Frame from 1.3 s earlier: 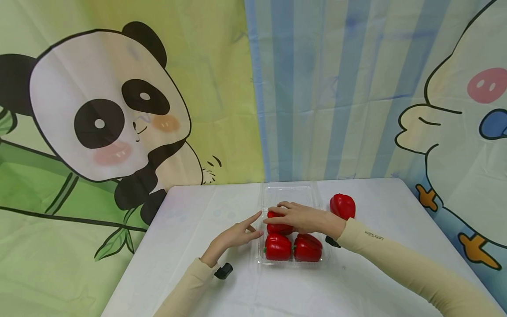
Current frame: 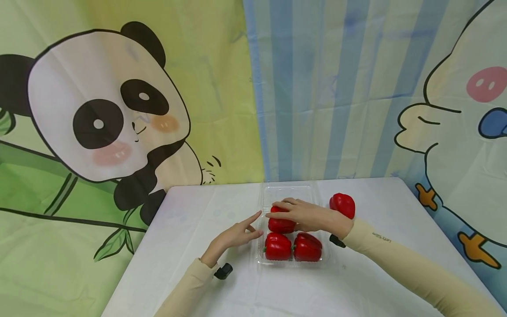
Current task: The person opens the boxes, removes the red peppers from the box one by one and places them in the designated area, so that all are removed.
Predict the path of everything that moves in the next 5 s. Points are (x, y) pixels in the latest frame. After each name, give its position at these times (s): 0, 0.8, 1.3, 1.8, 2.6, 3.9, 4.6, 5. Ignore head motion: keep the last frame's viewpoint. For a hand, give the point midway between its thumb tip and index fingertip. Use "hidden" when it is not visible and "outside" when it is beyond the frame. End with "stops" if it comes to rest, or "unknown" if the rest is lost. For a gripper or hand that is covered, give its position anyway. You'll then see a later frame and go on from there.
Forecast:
red bell pepper: (282, 219) (285, 219) (286, 218) (288, 216) (293, 214) (303, 210) (310, 207) (313, 206)
right hand: (281, 225) (283, 226) (284, 225) (286, 223) (291, 221) (303, 216) (308, 213) (312, 210)

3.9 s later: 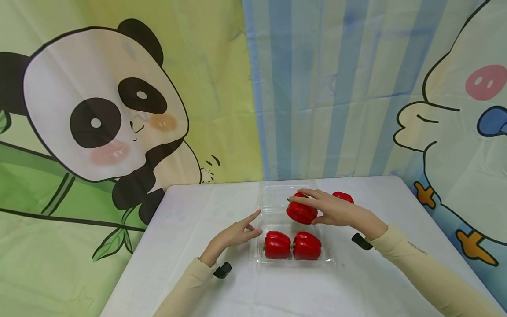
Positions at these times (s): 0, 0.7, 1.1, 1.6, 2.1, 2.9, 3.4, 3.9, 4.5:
red bell pepper: (303, 209) (309, 206) (313, 204) (318, 204) (325, 204) (337, 204) (343, 204) (352, 203) (363, 201)
right hand: (302, 215) (307, 211) (312, 209) (317, 209) (325, 208) (336, 207) (344, 207) (353, 205) (362, 203)

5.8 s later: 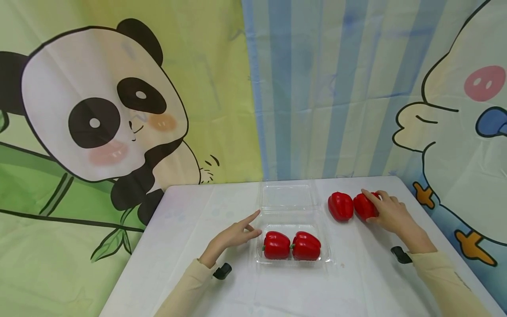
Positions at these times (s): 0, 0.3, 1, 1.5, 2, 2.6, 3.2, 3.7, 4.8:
right hand: (365, 208) (363, 208) (360, 207) (359, 208) (359, 208) (359, 207) (357, 207) (357, 208) (350, 211)

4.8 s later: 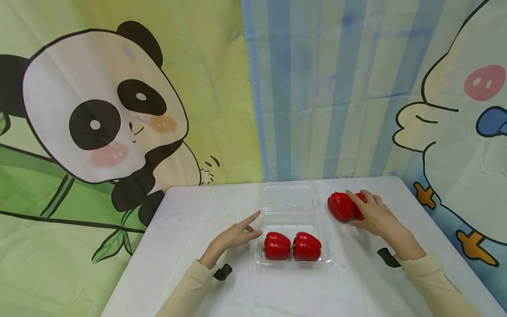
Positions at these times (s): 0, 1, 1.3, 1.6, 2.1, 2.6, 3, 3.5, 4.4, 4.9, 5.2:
right hand: (350, 211) (331, 220) (323, 227) (317, 234) (308, 246) (306, 253) stops

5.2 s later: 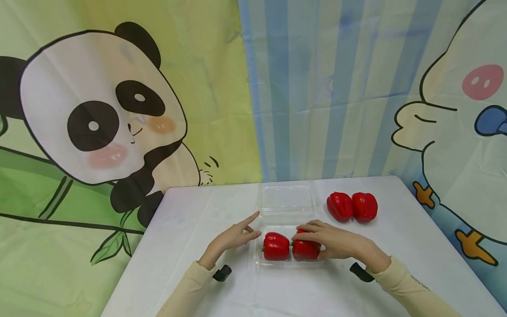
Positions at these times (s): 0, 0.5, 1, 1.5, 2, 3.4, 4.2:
red bell pepper: (306, 245) (306, 242) (306, 239) (305, 235) (308, 232) (323, 228) (334, 227)
right hand: (304, 252) (304, 249) (304, 246) (304, 242) (306, 239) (323, 236) (333, 236)

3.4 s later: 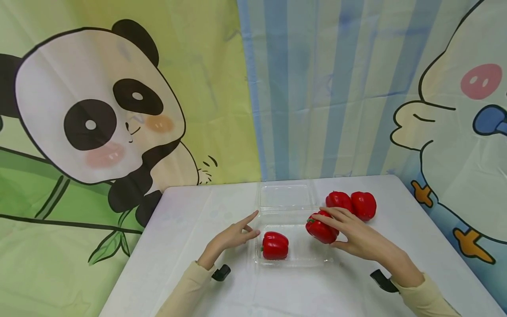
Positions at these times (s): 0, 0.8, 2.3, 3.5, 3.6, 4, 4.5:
red bell pepper: (322, 227) (333, 226) (347, 226) stops
right hand: (323, 235) (332, 235) (345, 231) stops

